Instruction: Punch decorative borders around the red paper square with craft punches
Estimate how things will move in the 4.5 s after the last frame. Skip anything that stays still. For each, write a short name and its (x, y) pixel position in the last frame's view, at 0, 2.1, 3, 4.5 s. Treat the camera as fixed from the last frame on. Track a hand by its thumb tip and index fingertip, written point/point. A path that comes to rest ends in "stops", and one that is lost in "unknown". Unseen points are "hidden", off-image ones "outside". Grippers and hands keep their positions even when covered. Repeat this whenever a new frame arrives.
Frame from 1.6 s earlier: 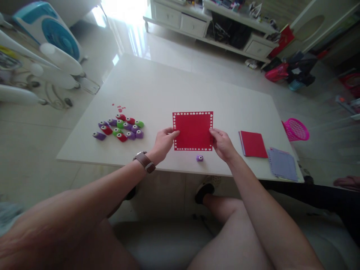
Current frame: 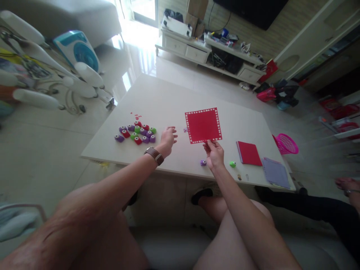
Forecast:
red paper square with punched border: (203, 125) (295, 174) (277, 174) (277, 174)
left hand: (176, 131)/(176, 129) (186, 163)/(185, 143) (185, 162)/(185, 142) unknown
right hand: (207, 140)/(211, 141) (289, 182)/(294, 183) (242, 155)/(245, 154) (247, 153)/(247, 153)

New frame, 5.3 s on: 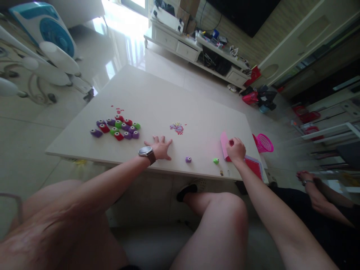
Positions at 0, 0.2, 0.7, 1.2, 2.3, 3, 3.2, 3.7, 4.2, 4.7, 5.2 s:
purple craft punch: (188, 160) (188, 160) (188, 160) (189, 160) (188, 149) (188, 149) (187, 149) (189, 148) (187, 151) (184, 155) (183, 154)
pink paper square: (225, 146) (216, 132) (170, 160) (171, 161) (169, 162) (169, 162) (169, 162) (170, 162) (170, 163) (168, 168) (168, 168)
left hand: (172, 159)/(171, 140) (181, 141)/(178, 137) (160, 146)/(162, 137) (169, 159)/(172, 158) (169, 149)/(169, 152) (169, 149)/(170, 150) (169, 149)/(171, 150) (170, 150)/(171, 151) (169, 151)/(172, 151) (173, 156)/(175, 156) (175, 161)/(175, 158)
right hand: (229, 142)/(228, 144) (217, 139)/(215, 141) (173, 153)/(173, 156) (190, 163)/(191, 159) (188, 152)/(187, 150) (188, 152)/(186, 150) (188, 152)/(186, 150) (189, 151)/(187, 150) (187, 153)/(185, 151) (185, 156)/(183, 156) (184, 156)/(182, 155)

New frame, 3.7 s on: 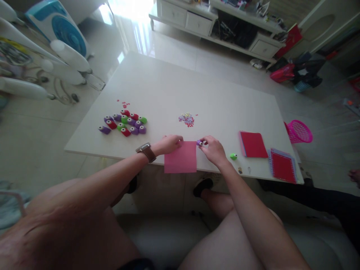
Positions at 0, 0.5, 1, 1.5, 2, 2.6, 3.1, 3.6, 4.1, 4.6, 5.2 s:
purple craft punch: (200, 143) (199, 145) (195, 149) (194, 149) (194, 148) (193, 148) (193, 148) (195, 146) (203, 146) stops
pink paper square: (181, 157) (181, 158) (178, 163) stops
left hand: (179, 145)/(182, 145) (179, 145)/(182, 145) (183, 151)/(186, 151) (186, 156)/(186, 153) stops
right hand: (201, 146)/(199, 144) (199, 148)/(197, 146) (196, 151)/(194, 150) (195, 151)/(193, 150) (195, 150)/(192, 149) (193, 147)/(196, 146) (191, 148)/(197, 146) (194, 146)/(197, 145) (204, 148)/(202, 146) (201, 152)/(193, 148) (200, 149)/(194, 145)

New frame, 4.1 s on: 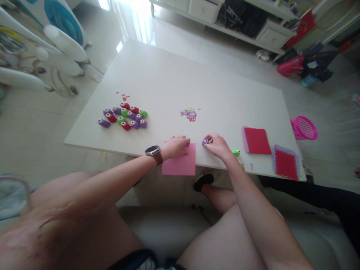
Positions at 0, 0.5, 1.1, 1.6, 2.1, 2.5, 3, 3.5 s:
purple craft punch: (205, 142) (203, 144) (204, 142) (204, 142) (205, 142) (192, 136) hidden hidden
pink paper square: (179, 160) (178, 160) (178, 159) (178, 159) (179, 152) stops
left hand: (187, 152)/(187, 148) (186, 152)/(187, 148) (186, 152)/(187, 148) (186, 152)/(186, 148) (187, 143)/(188, 143) (196, 140)/(193, 133) (154, 131)/(160, 132) (151, 131)/(154, 135)
right hand: (206, 143)/(204, 141) (203, 147)/(195, 143) (203, 145)/(197, 141) (200, 143)/(196, 132) (206, 144)/(202, 140) (193, 140)/(190, 134) (183, 143)/(178, 140) (185, 148)/(180, 147)

